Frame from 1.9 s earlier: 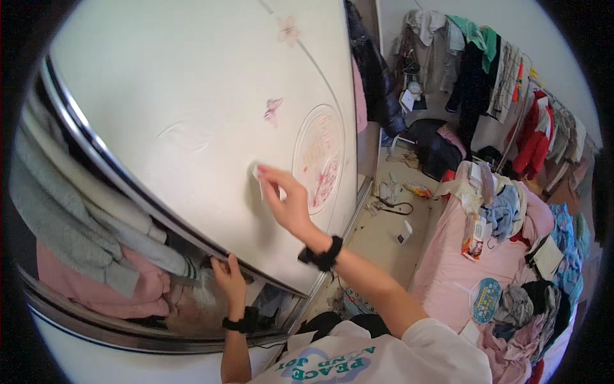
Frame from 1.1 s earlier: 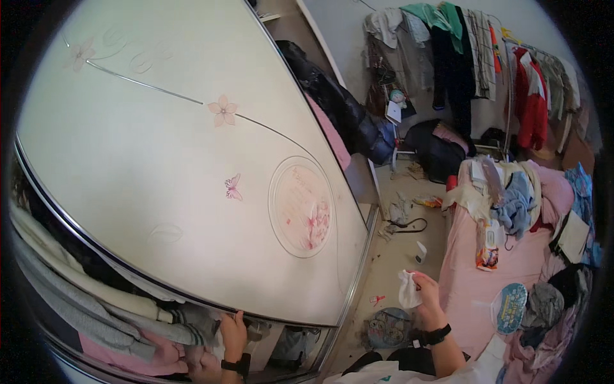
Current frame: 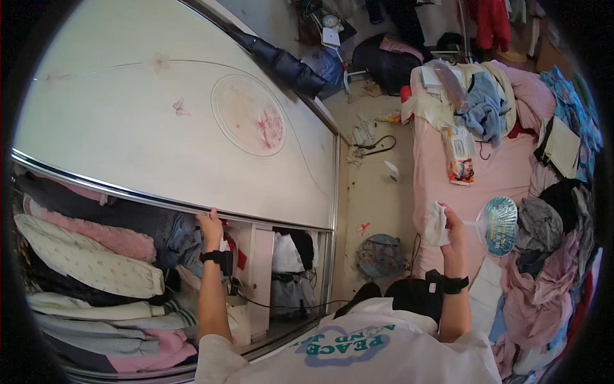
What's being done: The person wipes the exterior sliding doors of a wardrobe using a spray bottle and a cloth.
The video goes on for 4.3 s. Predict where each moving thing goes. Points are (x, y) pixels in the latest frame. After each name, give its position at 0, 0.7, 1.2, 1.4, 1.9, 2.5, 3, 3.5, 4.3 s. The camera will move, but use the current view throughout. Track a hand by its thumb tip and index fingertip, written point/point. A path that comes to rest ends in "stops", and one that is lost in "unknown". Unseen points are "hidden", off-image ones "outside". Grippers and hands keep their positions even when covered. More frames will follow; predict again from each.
white wiping cloth: (436, 226) (423, 206) (395, 230) (372, 249) (320, 287) (257, 189) (183, 185) (176, 168) (192, 155)
left hand: (213, 207)/(200, 212) (262, 289)/(271, 292) (265, 319)/(275, 319) (259, 338)/(268, 335) (251, 369)/(260, 365) (250, 345)/(261, 341) (254, 325)/(265, 321) (252, 310)/(265, 309) (252, 308)/(262, 305)
right hand: (449, 209)/(439, 203) (430, 191)/(421, 187) (399, 212)/(393, 212) (374, 231)/(367, 231) (324, 270)/(312, 273) (256, 193)/(259, 188) (193, 209)/(182, 182) (170, 202)/(172, 166) (181, 183)/(189, 153)

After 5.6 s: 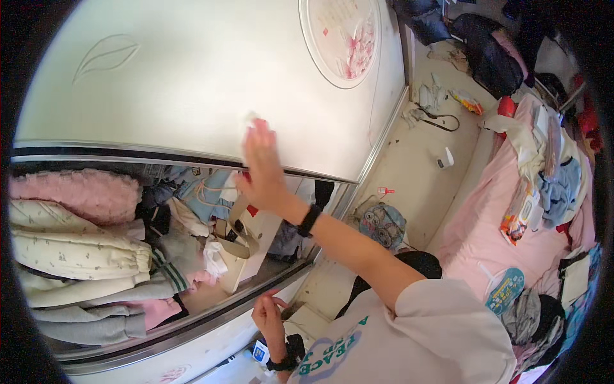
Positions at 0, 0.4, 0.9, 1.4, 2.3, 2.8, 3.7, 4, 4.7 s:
white wiping cloth: (254, 125) (229, 109) (319, 118) (212, 62) (307, 52) (356, 159) (315, 219) (272, 263) (206, 324)
left hand: (264, 295)/(277, 291) (266, 297)/(279, 292) (266, 296)/(278, 292) (265, 288)/(279, 285) (270, 279)/(283, 275) (280, 276)/(293, 272) (278, 339)/(280, 331) (274, 355)/(271, 348) outside/(274, 382)
right hand: (233, 174)/(250, 128) (211, 166)/(230, 116) (298, 123)/(322, 115) (189, 132)/(208, 71) (264, 81)/(298, 53) (392, 145)/(357, 137) (318, 221)/(306, 212) (257, 257)/(257, 256) (188, 331)/(179, 319)

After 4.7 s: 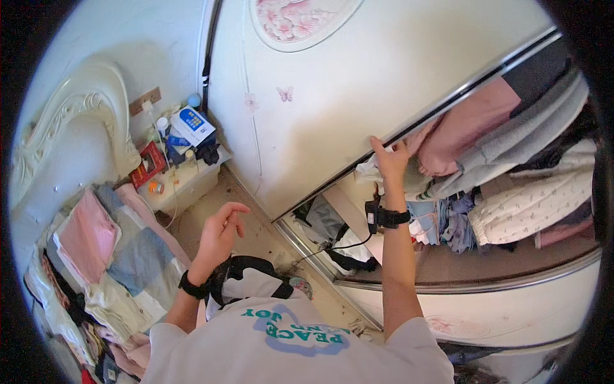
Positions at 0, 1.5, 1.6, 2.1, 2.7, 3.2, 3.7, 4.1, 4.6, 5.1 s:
white wiping cloth: (369, 169) (457, 293) (456, 295) (448, 305) hidden hidden hidden (404, 308) (402, 314) (394, 311)
cream floral sliding wardrobe door: (312, 10) (476, 137) (474, 138) (479, 149) (478, 153) (480, 162) (483, 157) (473, 152) stops
left hand: (234, 214)/(246, 213) (275, 240)/(286, 234) (279, 242)/(288, 238) (252, 229)/(260, 230) (238, 193)/(246, 197) (232, 185)/(238, 185) (241, 189)/(248, 192) (242, 205)/(249, 208) (244, 209)/(254, 208) (242, 203)/(251, 197)
right hand: (373, 139)/(384, 135) (462, 281)/(465, 280) (462, 281)/(464, 282) (458, 287)/(460, 296) (457, 286)/(455, 297) (454, 288)/(451, 298) (424, 291)/(421, 295) (404, 290)/(401, 294) (402, 292)/(401, 295) (393, 290)/(391, 293)

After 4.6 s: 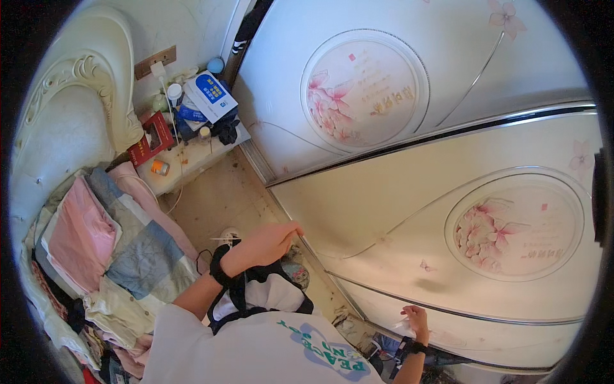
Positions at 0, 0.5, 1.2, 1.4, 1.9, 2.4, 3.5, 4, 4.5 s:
white wiping cloth: (404, 327) (398, 325) (354, 343) (351, 347) (344, 358) (364, 383) hidden hidden hidden
black smartphone: hidden hidden hidden hidden hidden (269, 367) (269, 367) (288, 362) (282, 376)
left hand: (292, 236)/(301, 234) (291, 231)/(299, 221) (339, 238)/(340, 231) (357, 253)/(357, 247) (374, 290)/(371, 287) (394, 286)/(385, 281) (392, 296)/(383, 290) (384, 288)/(375, 286) (343, 216)/(334, 212)
right hand: (407, 308)/(405, 310) (401, 307)/(398, 308) (375, 334)/(360, 333) (372, 343)/(358, 339) (361, 360)/(351, 354) (377, 383)/(370, 378) (235, 341)/(246, 337) (285, 363)/(284, 367) outside

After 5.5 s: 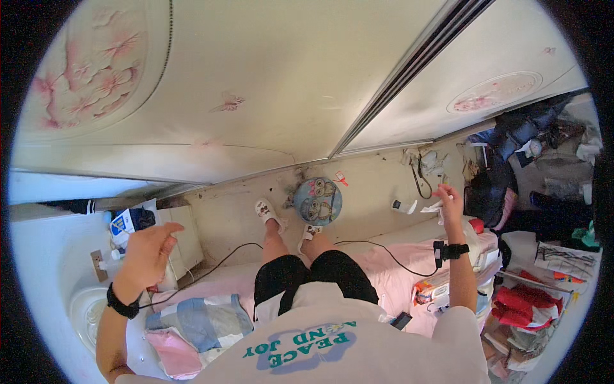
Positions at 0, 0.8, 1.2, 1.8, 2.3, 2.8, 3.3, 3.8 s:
white wiping cloth: (434, 206) (372, 190) (394, 217) (399, 239) (394, 245) (417, 221) (457, 147) (233, 4)
left hand: (172, 240)/(178, 231) (277, 247)/(280, 238) (259, 294)/(271, 284) (256, 309)/(270, 298) (253, 323)/(267, 310) (244, 323)/(259, 309) (209, 304)/(222, 293) (202, 307)/(212, 295)
right hand: (440, 188)/(439, 187) (375, 190)/(373, 186) (395, 220)/(393, 211) (401, 245)/(400, 236) (399, 249)/(399, 238) (425, 226)/(426, 216) (471, 152)/(477, 135) (215, 42)/outside

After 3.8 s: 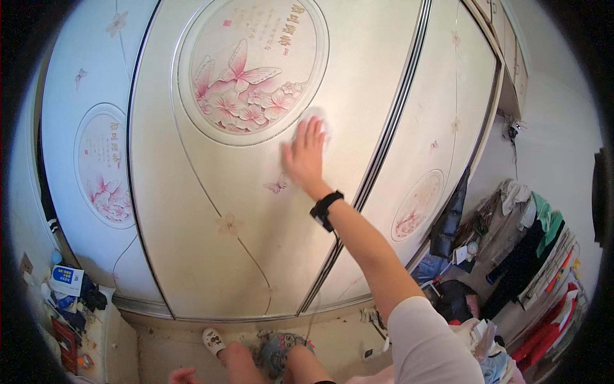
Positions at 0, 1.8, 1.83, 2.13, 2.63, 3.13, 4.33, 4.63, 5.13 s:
white wiping cloth: (316, 126) (283, 257) (281, 272) (281, 362) (288, 361) (311, 351) (341, 329) (343, 325) (315, 312)
white spray bottle: (380, 348) (380, 348) (380, 348) (380, 348) (380, 348) (380, 348) (380, 348) (368, 348) (368, 303)
left hand: (172, 379)/(193, 370) (199, 369)/(206, 365) (206, 366)/(209, 361) (277, 369)/(271, 355) (284, 380)/(284, 379) (312, 365)/(310, 366) (344, 341)/(345, 340) (346, 336)/(346, 340) (316, 322)/(319, 320)
right hand: (297, 141)/(313, 120) (296, 274)/(291, 264) (291, 290)/(287, 281) (304, 371)/(299, 370) (337, 340)/(332, 334) (405, 330)/(399, 331) (383, 349)/(389, 347) (367, 353)/(369, 349) (368, 310)/(372, 301)

